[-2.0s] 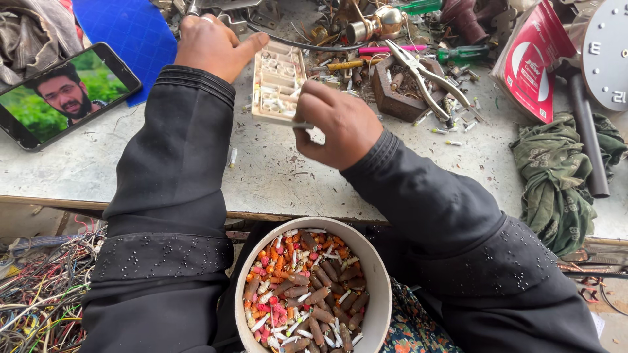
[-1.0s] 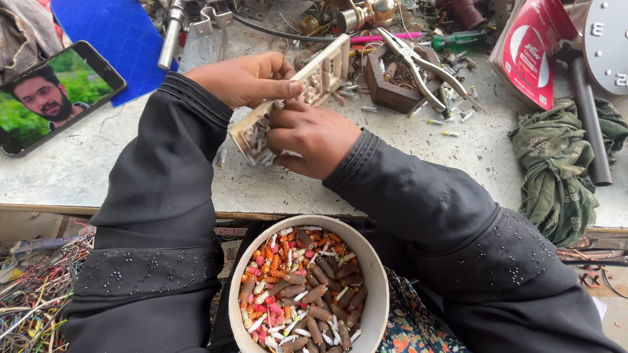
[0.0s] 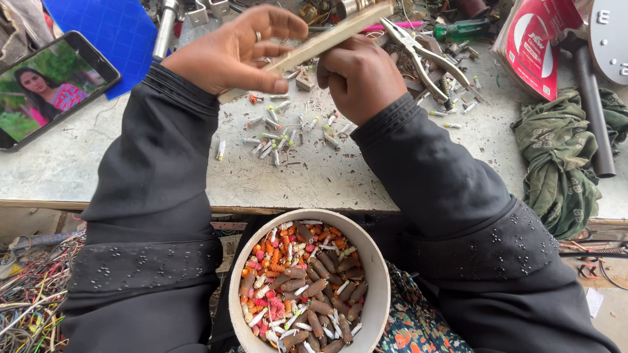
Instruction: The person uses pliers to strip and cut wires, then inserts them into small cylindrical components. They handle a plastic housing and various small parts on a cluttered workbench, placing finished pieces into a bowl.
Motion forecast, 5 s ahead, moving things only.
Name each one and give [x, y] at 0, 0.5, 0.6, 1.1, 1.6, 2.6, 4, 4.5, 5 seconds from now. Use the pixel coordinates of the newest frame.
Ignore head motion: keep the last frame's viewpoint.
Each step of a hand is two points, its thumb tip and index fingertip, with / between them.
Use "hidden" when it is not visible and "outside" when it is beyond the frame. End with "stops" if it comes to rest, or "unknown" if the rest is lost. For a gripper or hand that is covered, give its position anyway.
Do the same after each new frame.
cream plastic switch housing: [309, 49] [222, 28] [221, 24] [216, 7] stops
left hand: [283, 87]/[301, 28] [260, 17]/outside unknown
right hand: [336, 74]/[329, 78] [329, 79]/[319, 85] [316, 87]/[304, 92] [303, 113]/[288, 113] [284, 141]/[272, 133] [297, 156]/[282, 148] [302, 97]/[294, 93] stops

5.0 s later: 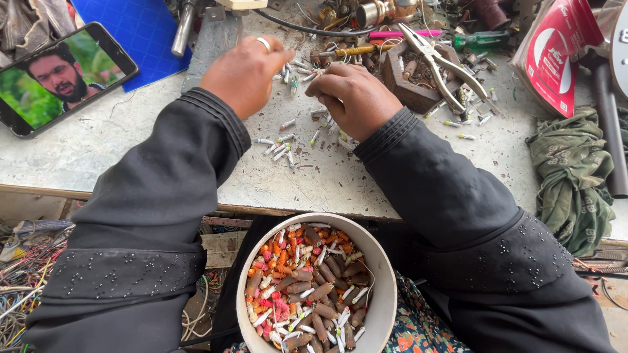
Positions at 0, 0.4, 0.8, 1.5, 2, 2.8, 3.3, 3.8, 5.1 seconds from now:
bunch of small white tubes: [280, 149] [280, 149] [280, 149] [295, 141] [314, 119] hidden hidden hidden hidden
handful of small white tubes: [286, 75] [270, 87] [260, 81] [264, 91] [259, 88] [260, 90] [261, 93] [261, 94] hidden
left hand: [267, 65]/[287, 56] [262, 87]/[273, 75] [265, 89]/[260, 81] [262, 78]/[265, 78] [258, 79]/[261, 72] [254, 95]/[258, 89] [256, 96]/[260, 87] [254, 95]/[258, 86] [258, 81]/[251, 72]
right hand: [321, 96]/[313, 93] [319, 99]/[302, 97] [299, 123]/[286, 113] [303, 142]/[292, 135] [306, 130]/[297, 121] [299, 159]/[279, 157] [303, 160]/[292, 155] [303, 184]/[292, 181] [306, 97]/[306, 91]

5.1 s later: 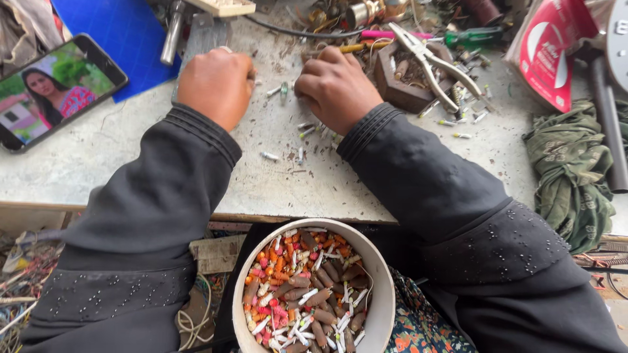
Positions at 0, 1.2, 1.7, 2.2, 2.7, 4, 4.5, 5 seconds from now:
small green and clear component: [284, 91] [307, 104] [305, 102] [303, 100] [285, 124] [282, 134] [282, 141] [276, 145]
handful of small white tubes: hidden [278, 91] [279, 92] [308, 260] hidden hidden hidden hidden
left hand: [254, 83]/[246, 75] [276, 93]/[274, 87] [275, 93]/[276, 85] [309, 243]/[329, 233] [283, 135]/[279, 118] [277, 141]/[273, 127] [273, 148]/[278, 136] [275, 153]/[268, 143]
right hand: [302, 97]/[302, 91] [318, 108]/[312, 100] [320, 137]/[303, 125] [310, 103]/[306, 95] [295, 134]/[293, 117] [289, 147]/[294, 144] [374, 49]/[375, 55] [369, 61]/[362, 62]

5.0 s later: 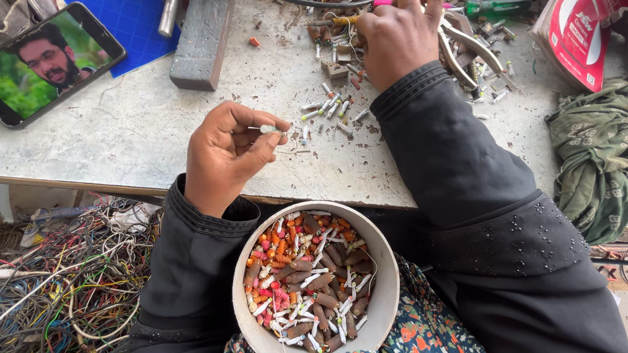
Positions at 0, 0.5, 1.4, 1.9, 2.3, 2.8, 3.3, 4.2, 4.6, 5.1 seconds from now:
small green and clear component: [272, 130] [269, 125] [262, 133] [270, 140] [265, 140] [258, 150] hidden hidden hidden hidden
brown cylindrical component: hidden [309, 79] [272, 129] [270, 130] [275, 132] [292, 202] hidden hidden hidden hidden
left hand: [273, 139]/[266, 127] [274, 138]/[264, 120] [252, 122]/[264, 117] [255, 125]/[257, 117] [254, 124]/[255, 119] [251, 143]/[257, 141] [284, 164]/[290, 146] [288, 109]/[302, 94] [305, 44]/[325, 30] [297, 23]/[319, 4]
right hand: [378, 36]/[371, 37] [325, 84]/[307, 74] [292, 147]/[274, 125] [287, 146]/[285, 131] [288, 142]/[283, 124] [309, 174]/[295, 159] [386, 18]/[378, 15] [378, 24]/[379, 23] [361, 55]/[357, 28] [367, 42]/[339, 18]

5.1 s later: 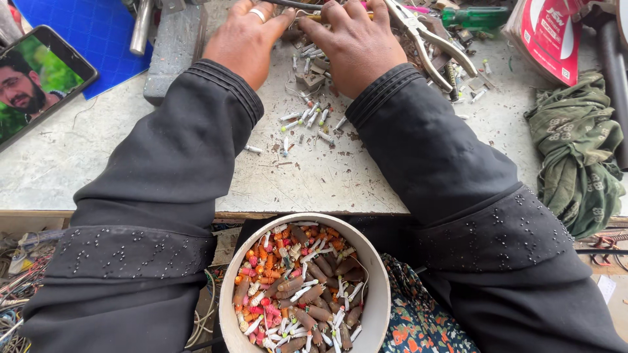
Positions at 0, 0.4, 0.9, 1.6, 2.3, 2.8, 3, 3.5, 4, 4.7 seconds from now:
metal pliers: [426, 37] [426, 37] [426, 37] [426, 37] [426, 37] [426, 37] [426, 37] [426, 37] [426, 37] [395, 23]
yellow-handled thin tool: [314, 17] [314, 17] [314, 17] [314, 17] [314, 17] [314, 17] [314, 17] [292, 22] [297, 12] outside
green-handled screwdriver: [473, 17] [473, 17] [473, 17] [473, 17] [473, 17] [473, 17] [473, 17] [473, 17] [473, 17] [372, 8]
brown cylindrical component: hidden [270, 41] [275, 27] [279, 28] [302, 45] hidden hidden hidden hidden hidden
left hand: [268, 31]/[288, 11] [267, 41]/[271, 17] [269, 33]/[276, 18] [288, 41]/[280, 17] [284, 47]/[283, 15] [253, 50]/[252, 29] [276, 41]/[275, 20] [277, 22]/[275, 19] [280, 16]/[277, 15] outside
right hand: [339, 47]/[310, 24] [328, 51]/[312, 50] [356, 19]/[351, 14] [348, 50]/[358, 35] [300, 58]/[301, 31] [320, 59]/[303, 46] [329, 39]/[321, 30] [323, 55]/[318, 33] [340, 13]/outside [398, 14]/outside

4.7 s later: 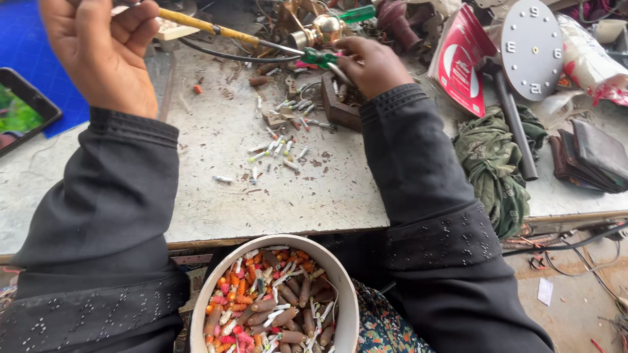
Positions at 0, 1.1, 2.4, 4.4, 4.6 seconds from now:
metal pliers: [339, 71] hidden [424, 141] hidden hidden
red and white packet: [461, 65] hidden [446, 56] hidden hidden
left hand: outside [157, 27]/outside [183, 47]/[187, 60] [195, 68]/[193, 77] [195, 66]/[194, 76]

